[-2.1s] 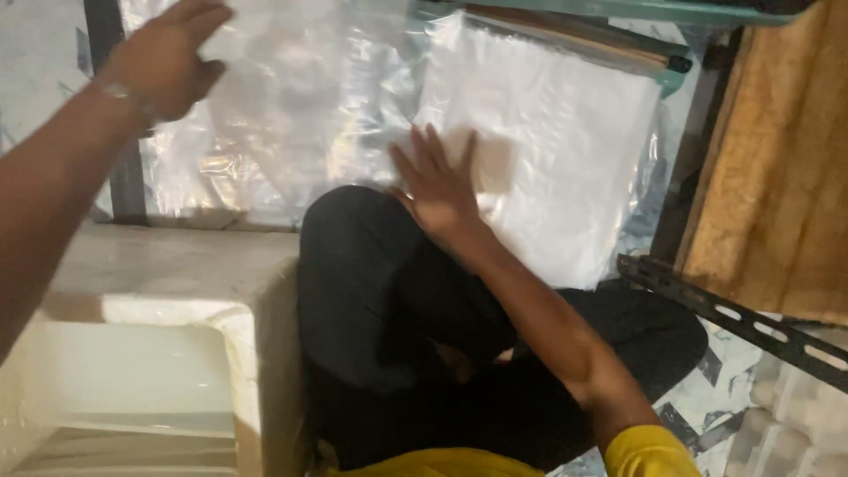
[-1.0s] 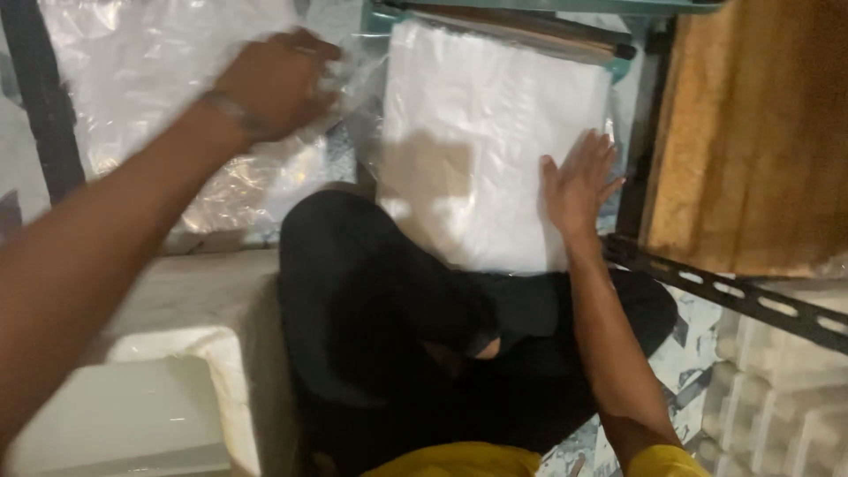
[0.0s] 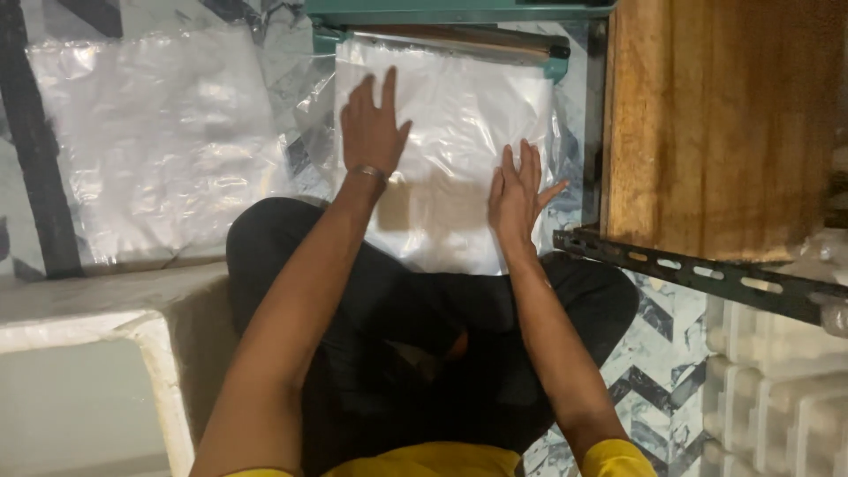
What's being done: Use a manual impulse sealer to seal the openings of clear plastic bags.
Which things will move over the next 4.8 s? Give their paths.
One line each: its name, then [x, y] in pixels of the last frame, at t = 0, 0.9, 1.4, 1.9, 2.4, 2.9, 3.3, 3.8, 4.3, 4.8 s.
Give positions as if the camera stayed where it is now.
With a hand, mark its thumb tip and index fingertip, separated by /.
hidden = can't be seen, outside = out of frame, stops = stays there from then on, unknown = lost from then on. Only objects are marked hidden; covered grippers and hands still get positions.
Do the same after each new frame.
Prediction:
clear plastic bag: [444, 156] [443, 151] [438, 146] [436, 151] [437, 148] [464, 147] [466, 136] [447, 141] stops
left hand: [413, 135]/[402, 82] [421, 126]/[420, 98] [457, 140]/[462, 118] [459, 147]/[465, 128] [461, 153]/[467, 133] [453, 155]/[446, 104] [438, 123]/[427, 81] [439, 140]/[430, 92] [430, 141]/[421, 92] [441, 148]/[433, 96]
right hand: [499, 171]/[506, 148] [517, 127]/[520, 120] [514, 117]/[530, 109] [535, 120]/[535, 110] [543, 124]/[544, 118] [566, 93]/[560, 92] [581, 80]/[577, 72] [550, 77]/[553, 78] [477, 109]/[501, 75] [524, 81]/[543, 54]

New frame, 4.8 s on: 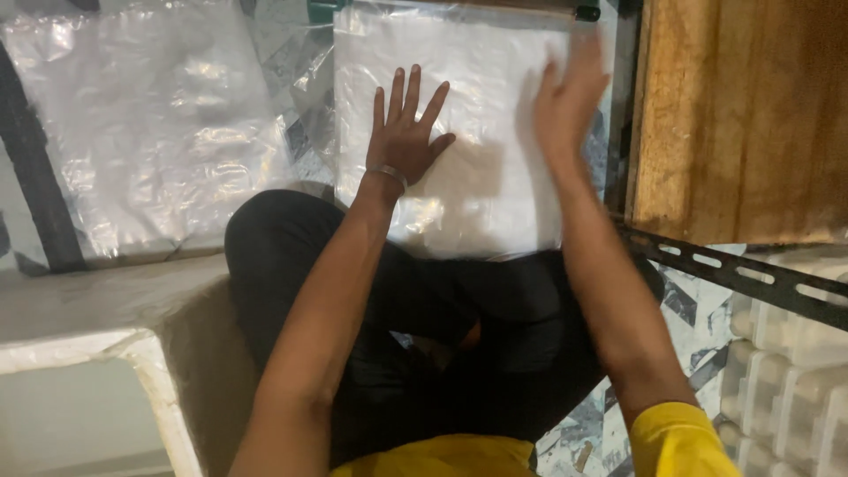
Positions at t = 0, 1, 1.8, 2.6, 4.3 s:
clear plastic bag: [453, 130] [456, 129] [449, 133] [456, 134] [267, 95]
left hand: [451, 136]/[444, 80] [448, 137]/[440, 79] [491, 215]/[512, 165] [510, 181]/[532, 153] [150, 64]/[166, 55]
right hand: [544, 63]/[566, 32] [601, 41]/outside [603, 52]/outside [614, 41]/outside [383, 105]/[373, 95]

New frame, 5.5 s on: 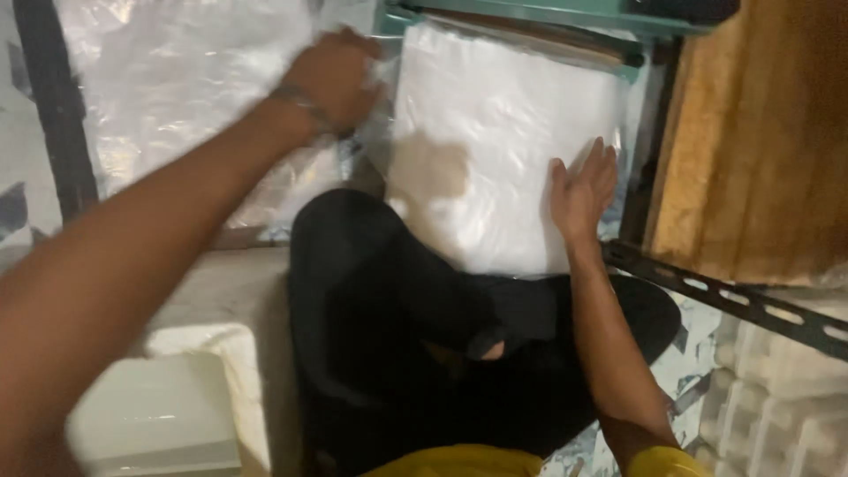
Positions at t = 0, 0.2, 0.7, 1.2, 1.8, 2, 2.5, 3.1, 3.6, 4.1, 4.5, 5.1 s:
clear plastic bag: [504, 148] [504, 148] [504, 148] [518, 161] [537, 166] [529, 161] [536, 168] [537, 191] [536, 195] [532, 164] [539, 159] [532, 162]
left hand: [378, 79]/[375, 44] [480, 140]/[489, 97] [477, 140]/[481, 107] [475, 138]/[487, 104] [473, 139]/[489, 107] [476, 138]/[490, 107] [511, 158]/[516, 123] [539, 211]/[539, 187] [665, 181]/[667, 125] [578, 169]/[563, 112] [530, 150]/[514, 107] [533, 140]/[519, 94]
right hand: [553, 162]/[593, 137] [565, 161]/[605, 146] [583, 155]/[613, 134] [588, 150]/[600, 129] [621, 137]/[643, 136] [628, 136]/[627, 143] [618, 170]/[625, 168] [559, 188]/[559, 162] [611, 160]/[593, 141] [597, 160]/[588, 162] [639, 146]/[641, 138] [549, 155]/[576, 117]

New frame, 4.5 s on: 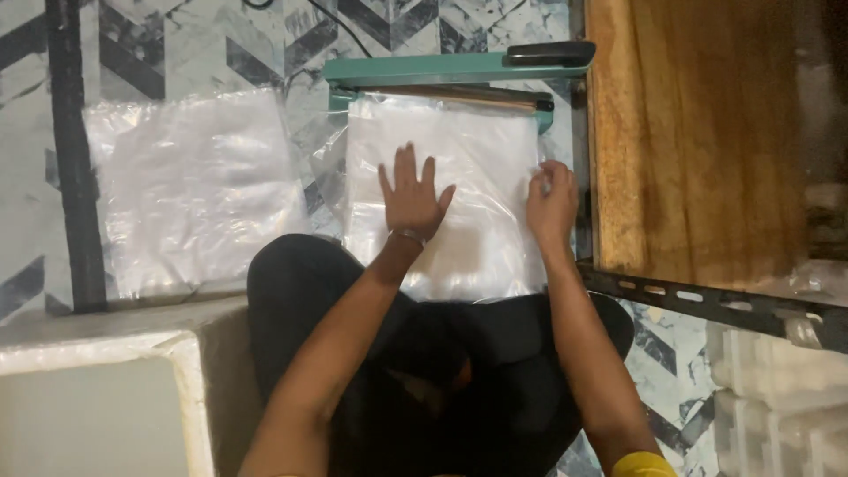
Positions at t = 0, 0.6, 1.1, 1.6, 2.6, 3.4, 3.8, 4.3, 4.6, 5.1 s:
green impulse sealer with black handle: [453, 74] [453, 74] [453, 74] [453, 74] [444, 97] [440, 97] [444, 81] [440, 90] stops
left hand: [452, 193]/[432, 159] [452, 184]/[432, 148] [454, 186]/[435, 148] [452, 185]/[432, 148] [450, 186]/[430, 150] [489, 252]/[502, 229] [490, 223]/[504, 200] [487, 247]/[499, 225] [406, 173]/[383, 144] [380, 155]/[354, 131]
right hand: [541, 176]/[545, 169] [466, 195]/[486, 159] [469, 195]/[489, 159] [518, 157]/[547, 124] [551, 146]/[550, 92] [543, 143]/[548, 91] [533, 128]/[559, 76] [520, 188]/[511, 187] [519, 218]/[508, 212] [508, 205]/[499, 193]

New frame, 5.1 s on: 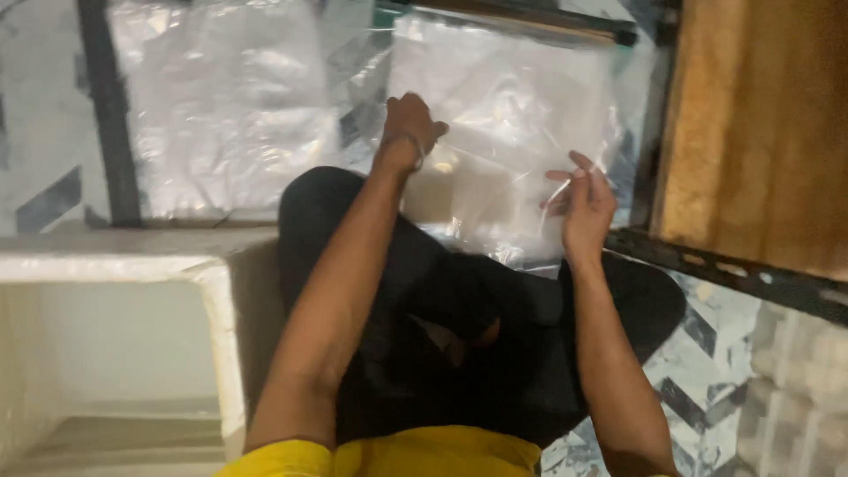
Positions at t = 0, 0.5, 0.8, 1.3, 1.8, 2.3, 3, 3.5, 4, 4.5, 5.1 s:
clear plastic bag: [504, 139] [238, 98] [225, 141] [203, 136] [223, 154] stops
clear plastic bag: hidden [470, 159] [470, 159] [470, 159] [470, 159] [492, 165] [495, 163] [492, 172] stops
green impulse sealer with black handle: [510, 11] [510, 11] [510, 11] [510, 11] [510, 11] [510, 11] [510, 11] [510, 11] [510, 11] [509, 52] [508, 53]
left hand: [431, 101]/[405, 72] [192, 42]/[171, 13] [142, 137]/[114, 105] [204, 150]/[182, 104] [360, 119]/[368, 83] [438, 134]/[392, 93] [471, 187]/[466, 128] [475, 188]/[471, 127] [473, 188]/[469, 129] [469, 191]/[466, 131] [473, 196]/[475, 147]
right hand: [570, 170]/[560, 155] [347, 98]/[339, 86] [316, 132]/[310, 131] [459, 171]/[469, 138] [505, 200]/[540, 165] [573, 194]/[583, 185] [514, 197]/[546, 160] [519, 195]/[553, 157] [635, 117]/[676, 77] [643, 106]/[657, 45] [638, 98]/[634, 52]

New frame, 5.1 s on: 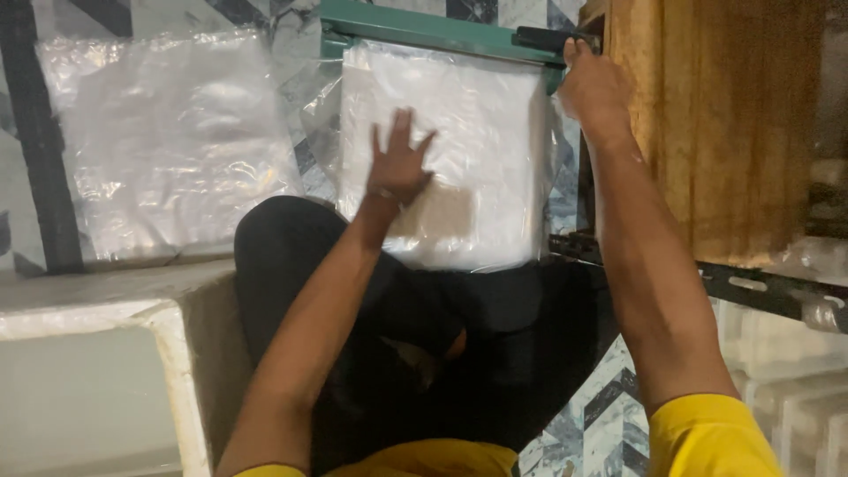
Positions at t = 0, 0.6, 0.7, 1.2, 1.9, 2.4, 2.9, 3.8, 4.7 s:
clear plastic bag: [444, 156] [437, 159] [441, 160] [445, 159] [444, 186] [454, 190] [274, 86] [156, 109] [157, 112]
green impulse sealer with black handle: [453, 37] [447, 38] [451, 39] [458, 19] stops
left hand: [432, 178]/[430, 130] [468, 229]/[488, 196] [469, 221]/[488, 197] [480, 188]/[491, 168] [421, 166]/[385, 126] [402, 137]/[393, 128] outside [103, 145]/[86, 124] [412, 135]/[401, 88]
right hand: [575, 74]/[568, 31] [570, 77]/[572, 44] [566, 90]/[563, 44] [569, 89]/[588, 31] [532, 198]/[519, 190] [511, 223]/[503, 208] [384, 139]/[380, 129] [269, 125]/[282, 93] [499, 152]/[512, 127]

